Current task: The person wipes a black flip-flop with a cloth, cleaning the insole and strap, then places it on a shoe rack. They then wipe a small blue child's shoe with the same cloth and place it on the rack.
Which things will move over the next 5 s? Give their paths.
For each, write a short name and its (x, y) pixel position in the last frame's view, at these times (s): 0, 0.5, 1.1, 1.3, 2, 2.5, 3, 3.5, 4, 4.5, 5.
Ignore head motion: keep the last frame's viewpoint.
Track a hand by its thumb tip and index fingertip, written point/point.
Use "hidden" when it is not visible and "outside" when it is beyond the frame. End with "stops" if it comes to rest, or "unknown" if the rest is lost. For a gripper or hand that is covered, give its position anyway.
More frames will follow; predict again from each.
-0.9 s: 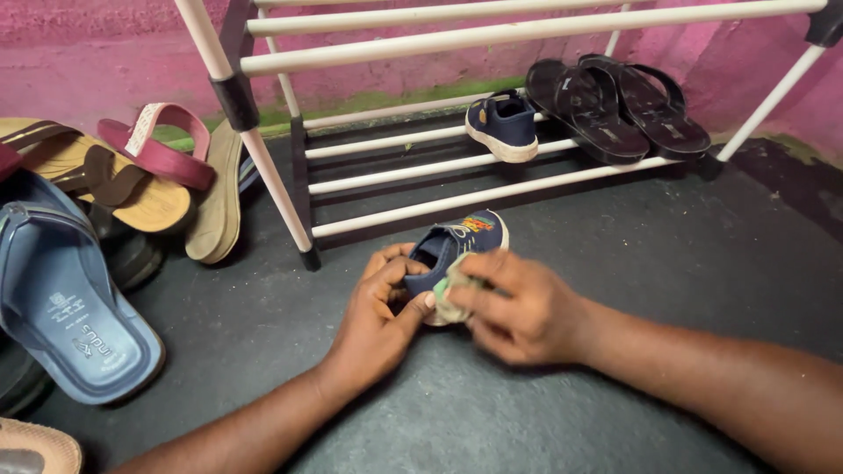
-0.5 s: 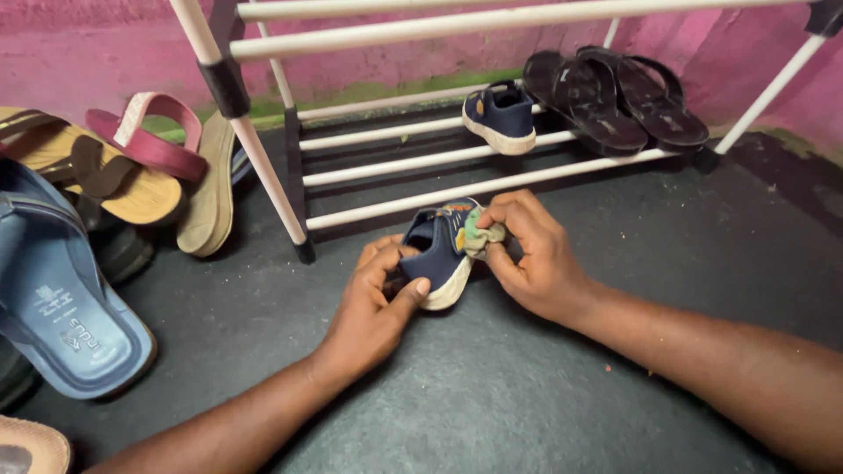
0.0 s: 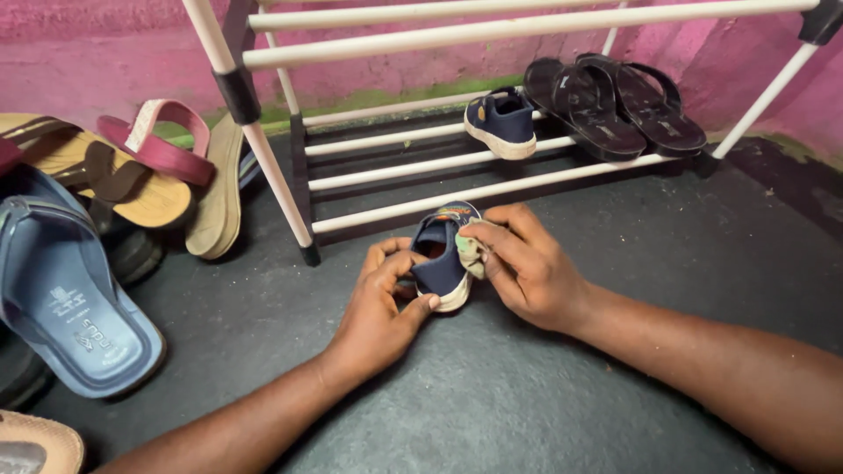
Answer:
small navy blue child's shoe: (443, 255) (439, 266) (449, 264) (445, 290) (448, 303) (458, 307) (457, 303) (446, 286) (431, 274) stops
crumpled green cloth: (470, 253) (484, 243) (455, 296) (470, 255) (461, 274) (475, 262) (475, 262) (475, 245) (479, 247) (477, 248) (472, 256)
left hand: (437, 299)/(433, 268) (428, 275)/(415, 281) (417, 280)/(424, 272) (426, 287)/(430, 281) (451, 317)/(447, 289) (453, 322)/(455, 292) (450, 315)/(444, 293) (441, 297)/(426, 279) (427, 284)/(412, 267) (428, 285)/(414, 268) (426, 286)/(418, 271)
right hand: (482, 252)/(465, 229) (497, 245)/(482, 223) (472, 320)/(455, 314) (489, 258)/(471, 247) (478, 282)/(465, 271) (483, 273)/(469, 264) (479, 272)/(468, 262) (480, 254)/(470, 237) (476, 243)/(470, 234) (478, 246)/(470, 238) (475, 253)/(469, 242)

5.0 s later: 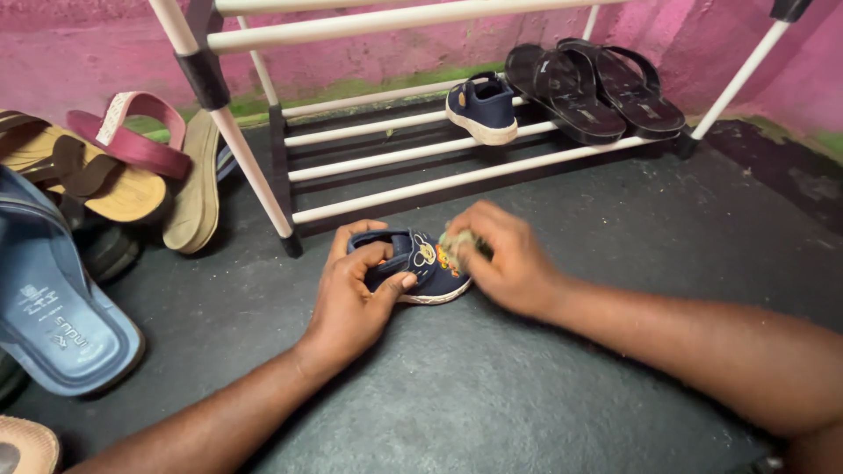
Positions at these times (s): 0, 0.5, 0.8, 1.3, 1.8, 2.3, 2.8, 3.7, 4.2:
small navy blue child's shoe: (414, 266) (427, 267) (421, 271) (431, 316) (429, 324) (433, 334) (433, 338) (446, 343) (438, 329)
crumpled green cloth: (457, 245) (466, 223) (455, 277) (468, 242) (448, 260) (441, 253) (444, 254) (434, 279) (436, 273)
left hand: (412, 277)/(404, 262) (419, 289)/(412, 263) (409, 299)/(415, 250) (424, 311)/(431, 303) (417, 320)/(436, 309) (419, 333)/(435, 328) (417, 334)/(426, 329) (439, 337)/(443, 314) (439, 320)/(441, 287)
right hand: (459, 242)/(454, 231) (460, 223)/(458, 217) (461, 282)/(452, 267) (464, 240)/(461, 223) (450, 273)/(437, 255) (457, 261)/(437, 247) (460, 261)/(436, 248) (459, 322)/(431, 298) (466, 322)/(436, 306)

